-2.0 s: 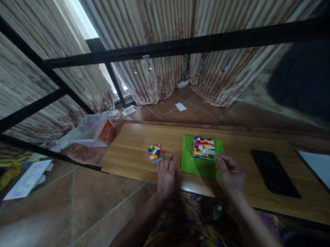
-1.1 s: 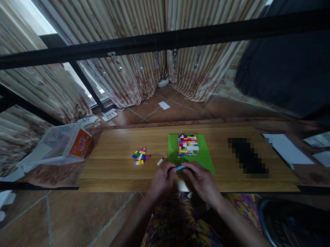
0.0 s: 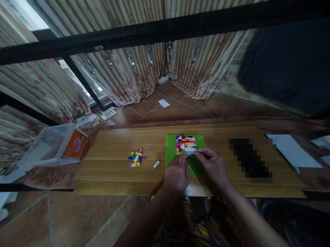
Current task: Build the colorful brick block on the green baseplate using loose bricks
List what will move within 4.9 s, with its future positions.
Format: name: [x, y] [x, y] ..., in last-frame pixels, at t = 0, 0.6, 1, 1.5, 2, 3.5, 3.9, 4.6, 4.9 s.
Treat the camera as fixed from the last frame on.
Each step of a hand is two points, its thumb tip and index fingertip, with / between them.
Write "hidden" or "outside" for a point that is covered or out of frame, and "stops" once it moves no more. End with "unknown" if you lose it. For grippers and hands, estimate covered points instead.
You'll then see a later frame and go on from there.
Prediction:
white brick: [157, 164] [157, 164] [157, 164] [157, 164] [157, 164] hidden [183, 148] stops
left hand: [188, 166]/[185, 152] [188, 166]/[186, 152] [188, 168]/[186, 151] [184, 171]/[185, 153] [146, 176]/[147, 175] [167, 162]/[167, 152] [179, 162]/[179, 148] stops
right hand: [195, 152]/[195, 153] [194, 150]/[197, 152] [194, 150]/[197, 152] [195, 152]/[197, 154] [166, 173]/[161, 170] [181, 150]/[181, 152] [186, 147]/[185, 147] [184, 146]/[192, 138] [183, 145]/[191, 138]

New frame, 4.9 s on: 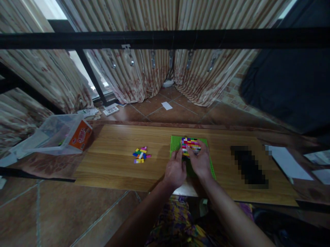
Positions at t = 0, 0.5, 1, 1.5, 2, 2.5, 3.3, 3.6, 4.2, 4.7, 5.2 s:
white brick: [141, 155] [141, 155] hidden hidden hidden hidden hidden hidden [169, 177] [171, 183] [189, 165]
left hand: [183, 163]/[183, 149] [175, 166]/[175, 154] [142, 160]/[144, 155] [140, 159]/[141, 156] [141, 156]/[143, 153] [141, 155]/[143, 152] [142, 157]/[142, 154] [155, 160]/[152, 159] [168, 166]/[168, 174] [174, 173]/[171, 182] [157, 159]/[157, 158]
right hand: [189, 146]/[196, 141] [192, 149]/[198, 143] [196, 159]/[198, 151] [196, 163]/[196, 157] [196, 166]/[194, 161] [196, 166]/[194, 162] [191, 169]/[188, 166] [178, 172]/[176, 168] [172, 173]/[171, 173] [173, 177]/[173, 179] [192, 165]/[190, 161]

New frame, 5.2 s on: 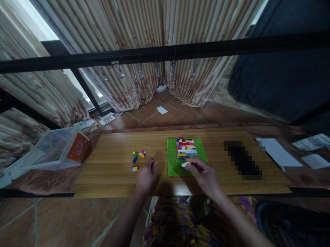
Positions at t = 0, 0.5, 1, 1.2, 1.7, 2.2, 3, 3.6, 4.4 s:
white brick: [185, 165] [184, 150] [182, 153] [182, 152] [181, 152] hidden hidden hidden hidden
small yellow brick: [143, 166] [143, 166] [143, 166] [143, 166] [143, 166] [143, 166] [151, 164] [150, 172] [143, 169]
left hand: [155, 163]/[155, 162] [152, 161]/[148, 157] [181, 165]/[177, 153] [181, 164]/[178, 152] [182, 166]/[178, 153] [168, 172]/[167, 164] [151, 166]/[152, 164] [150, 174]/[151, 175] [134, 161]/[135, 161]
right hand: [187, 165]/[186, 161] [185, 153]/[183, 152] [188, 153]/[188, 149] [188, 151]/[191, 146] [185, 149]/[191, 143] [190, 150]/[194, 145] [206, 162]/[205, 160] [204, 167]/[203, 164] [203, 167]/[201, 165]

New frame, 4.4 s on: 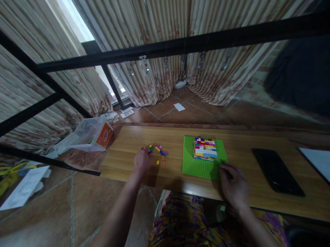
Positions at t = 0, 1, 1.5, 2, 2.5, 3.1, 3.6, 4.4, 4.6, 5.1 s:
dark blue brick: [149, 152] [199, 151] hidden hidden hidden hidden hidden hidden hidden hidden
left hand: [150, 153]/[150, 153] [202, 154]/[200, 154] [200, 151]/[196, 148] [200, 151]/[195, 147] [155, 169]/[156, 166] [163, 163]/[165, 163] [191, 155]/[193, 156] [197, 153]/[197, 154] stops

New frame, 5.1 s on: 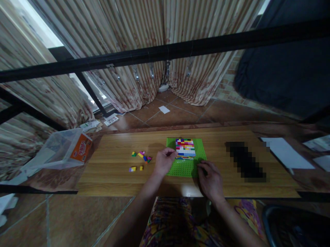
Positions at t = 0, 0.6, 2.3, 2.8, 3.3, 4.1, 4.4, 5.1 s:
long yellow brick: [141, 155] [141, 155] [141, 155] [141, 155] [141, 157] [141, 162] [147, 168] [150, 173]
small pink brick: [143, 153] [143, 153] [143, 153] [143, 153] [143, 155] [144, 161] [150, 168] [162, 166]
left hand: [177, 153]/[177, 155] [177, 151]/[176, 154] [162, 170]/[165, 162] [134, 168]/[134, 160] [133, 170]/[134, 160] [145, 162]/[148, 164] [150, 168]/[152, 171] [153, 174]/[153, 176]

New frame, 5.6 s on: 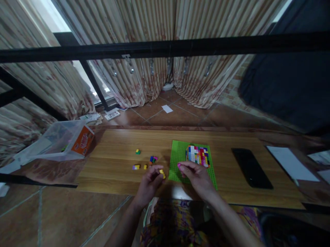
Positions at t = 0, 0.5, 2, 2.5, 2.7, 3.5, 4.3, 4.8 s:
long yellow brick: [162, 174] [164, 175] [164, 174] [164, 174] [164, 174] [164, 175] [192, 165] [191, 147]
small pink brick: [179, 166] [197, 144] [191, 145] [190, 146] [190, 146] [193, 145] [194, 146] hidden
left hand: [165, 175]/[164, 170] [166, 176]/[164, 175] [166, 175]/[164, 174] [166, 175]/[163, 175] [166, 175]/[163, 175] [166, 176]/[164, 174] [190, 168]/[189, 162] [188, 146]/[191, 145]
right hand: [180, 166]/[178, 165] [199, 145]/[196, 146] [192, 145]/[191, 150] [192, 145]/[190, 151] [191, 145]/[191, 152] [195, 144]/[191, 144] [197, 167]/[192, 165] [196, 148]/[195, 150]

